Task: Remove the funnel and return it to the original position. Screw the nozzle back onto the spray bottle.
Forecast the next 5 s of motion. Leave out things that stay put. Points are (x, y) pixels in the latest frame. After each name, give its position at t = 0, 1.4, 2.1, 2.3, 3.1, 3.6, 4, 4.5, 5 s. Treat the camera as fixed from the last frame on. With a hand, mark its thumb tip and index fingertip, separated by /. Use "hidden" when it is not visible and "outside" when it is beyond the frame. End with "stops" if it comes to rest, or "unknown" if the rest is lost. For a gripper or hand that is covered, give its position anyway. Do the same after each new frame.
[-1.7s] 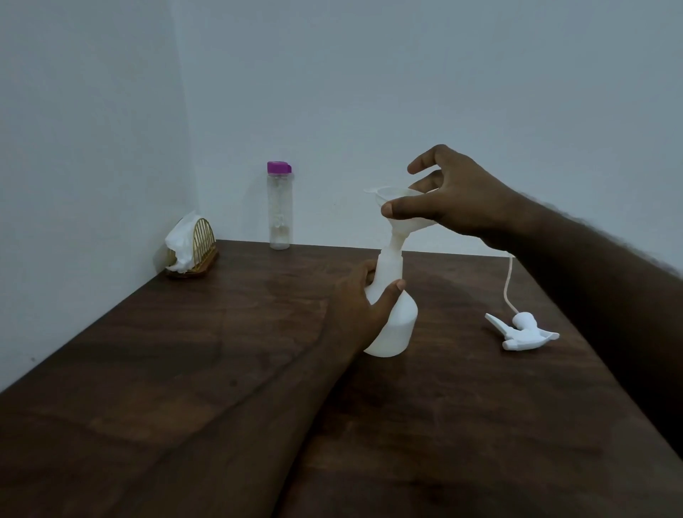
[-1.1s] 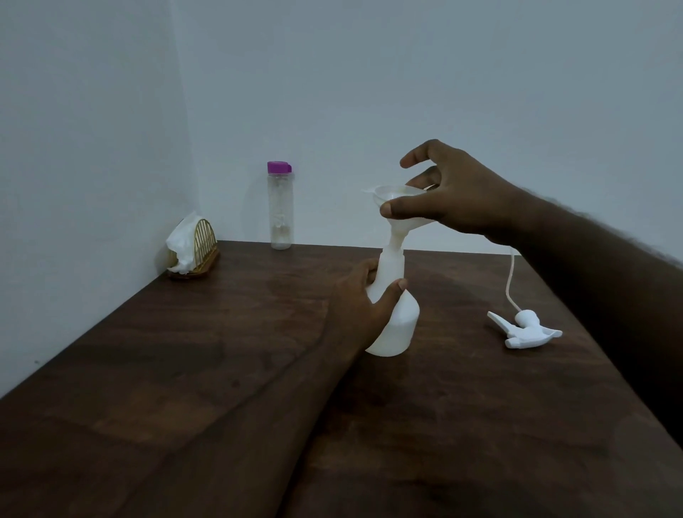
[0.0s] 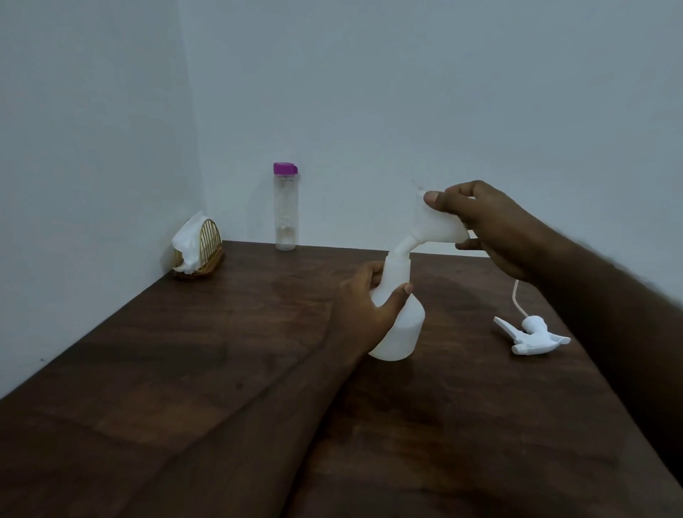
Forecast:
white plastic funnel: (435, 223) (352, 204) (304, 241) (304, 241) (314, 235) (319, 241) (325, 247) stops
white trigger spray nozzle with tube: (536, 339) (536, 339) (536, 339) (536, 339) (536, 339) (536, 339) (536, 339) (487, 320) (484, 324)
left hand: (410, 284)/(383, 260) (329, 234)/(325, 230) (287, 261)/(287, 267) (280, 255)/(279, 261) (282, 257)/(283, 263) (317, 259)/(318, 265) (399, 276)/(368, 246) (414, 303)/(380, 259) (393, 299)/(363, 258)
right hand: (426, 192)/(434, 209) (379, 185)/(376, 194) (315, 251)/(312, 253) (313, 251)/(312, 251) (296, 260)/(299, 257) (316, 253)/(313, 253) (459, 257)/(452, 258) (487, 326)/(494, 326) (483, 306)/(484, 301)

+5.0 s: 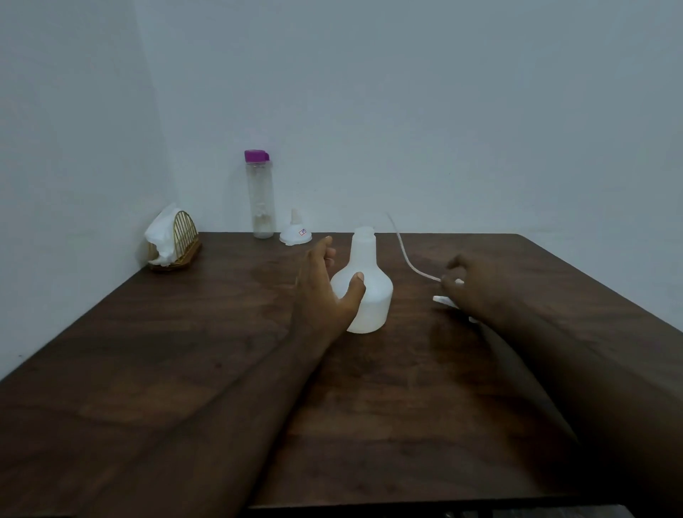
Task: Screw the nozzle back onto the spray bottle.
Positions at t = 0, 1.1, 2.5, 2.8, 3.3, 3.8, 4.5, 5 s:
white trigger spray nozzle with tube: (452, 296) (461, 269) (475, 270) (460, 259) (427, 194) (364, 185) (360, 201) (355, 201)
left hand: (359, 275)/(330, 239) (321, 252)/(306, 234) (374, 252)/(356, 219) (375, 251)/(358, 217) (375, 252)/(355, 218) (363, 252)/(354, 250) (376, 255)/(344, 230) (374, 257)/(350, 234)
right hand: (447, 277)/(449, 273) (448, 271)/(458, 264) (477, 275)/(468, 255) (469, 269)/(453, 247) (449, 188)/(421, 180) (368, 241)/(344, 232) (364, 227)/(357, 214) (367, 227)/(354, 213)

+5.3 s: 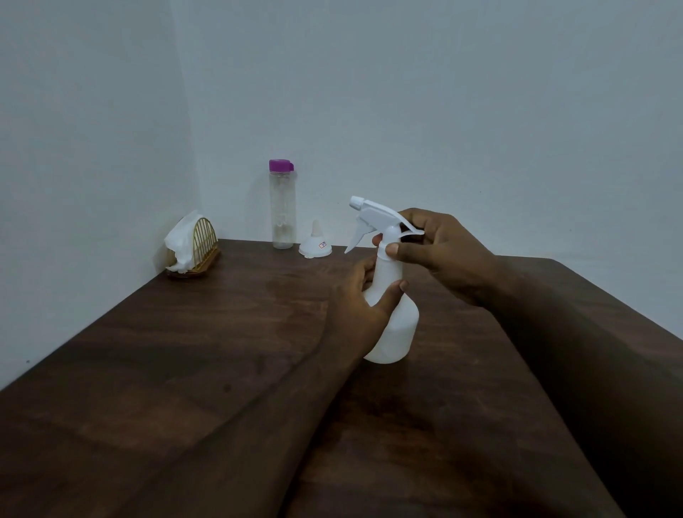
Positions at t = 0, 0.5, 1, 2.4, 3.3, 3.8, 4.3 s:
translucent spray bottle: (395, 319) (394, 321) (385, 325) (383, 332) stops
left hand: (401, 280)/(377, 258) (401, 282)/(359, 248) (408, 277)/(357, 222) (392, 275)/(349, 237) stops
right hand: (390, 247)/(382, 231) (368, 252)/(376, 246) (370, 252)/(369, 246) (368, 251)/(385, 245) (374, 248)/(381, 242) (372, 248)/(375, 245) (371, 255)/(369, 250)

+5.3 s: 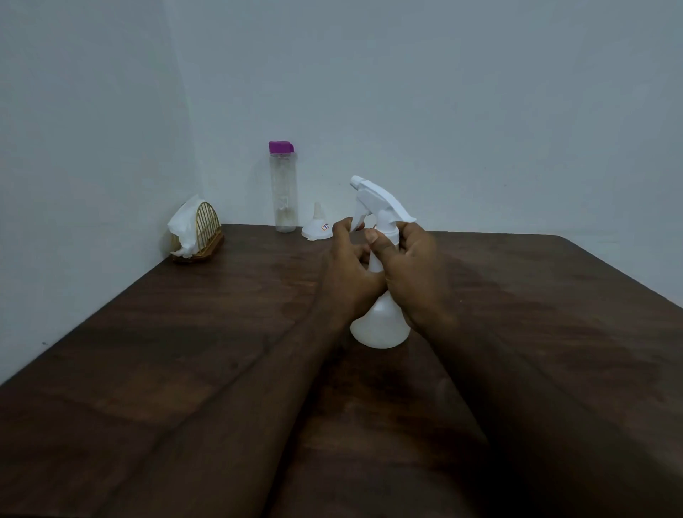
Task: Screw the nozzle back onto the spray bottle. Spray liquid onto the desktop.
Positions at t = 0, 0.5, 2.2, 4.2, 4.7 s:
white trigger spray nozzle with tube: (380, 202) (390, 203) (400, 206) hidden hidden
left hand: (393, 252)/(355, 217) (418, 293)/(389, 242) (395, 320)/(380, 273) (458, 334)/(447, 348) (372, 325)/(382, 363)
right hand: (369, 228)/(371, 225) (359, 234)/(367, 253) (386, 230)/(397, 245) unknown

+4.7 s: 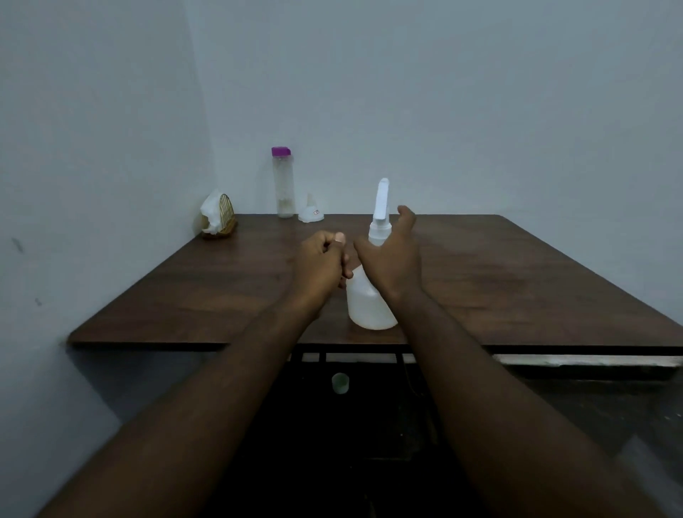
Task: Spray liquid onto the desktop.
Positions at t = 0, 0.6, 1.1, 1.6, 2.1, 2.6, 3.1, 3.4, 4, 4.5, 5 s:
translucent spray bottle: hidden (371, 400) (369, 412) (378, 427) (392, 445) (407, 448) (413, 454) (413, 455) (412, 458) (408, 452) (421, 467)
white trigger spray nozzle with tube: hidden (362, 288) (375, 303) (372, 306) (383, 318) (400, 316) (402, 322) (402, 325) (403, 327) (398, 331) (415, 335)
left hand: (339, 235)/(345, 253) (334, 262)/(334, 268) (322, 262)/(320, 274) (302, 256)/(303, 250) (302, 252)/(309, 269) (319, 245)/(325, 264) (313, 244)/(323, 257) (316, 246)/(323, 260) (330, 251)/(325, 268) stops

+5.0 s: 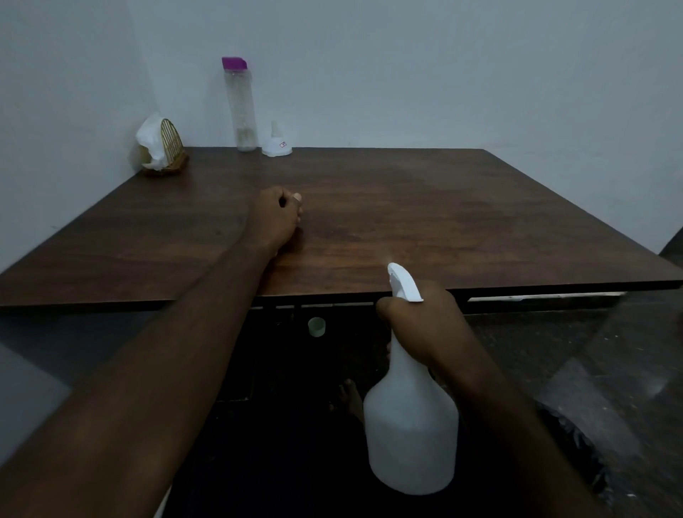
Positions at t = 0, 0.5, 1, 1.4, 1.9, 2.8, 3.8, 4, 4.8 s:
translucent spray bottle: (411, 423) (405, 430) (415, 374) (451, 226) (441, 215) (422, 166) (387, 132) (387, 135) (388, 127)
white trigger spray nozzle with tube: (403, 284) (398, 289) (393, 232) (411, 107) (454, 112) (429, 65) (391, 76) stops
left hand: (295, 192)/(300, 206) (294, 193)/(298, 207) (296, 192)/(302, 208) (300, 194)/(304, 212) (308, 200)/(306, 214) (315, 188)/(324, 175) (364, 154)/(349, 163) stops
right hand: (386, 308)/(395, 319) (381, 310)/(390, 325) (360, 251)/(376, 240) (384, 131)/(382, 133) (429, 131)/(430, 133) (416, 126)/(422, 121) (384, 108)/(393, 104) (387, 110)/(396, 107) (374, 131)/(400, 121)

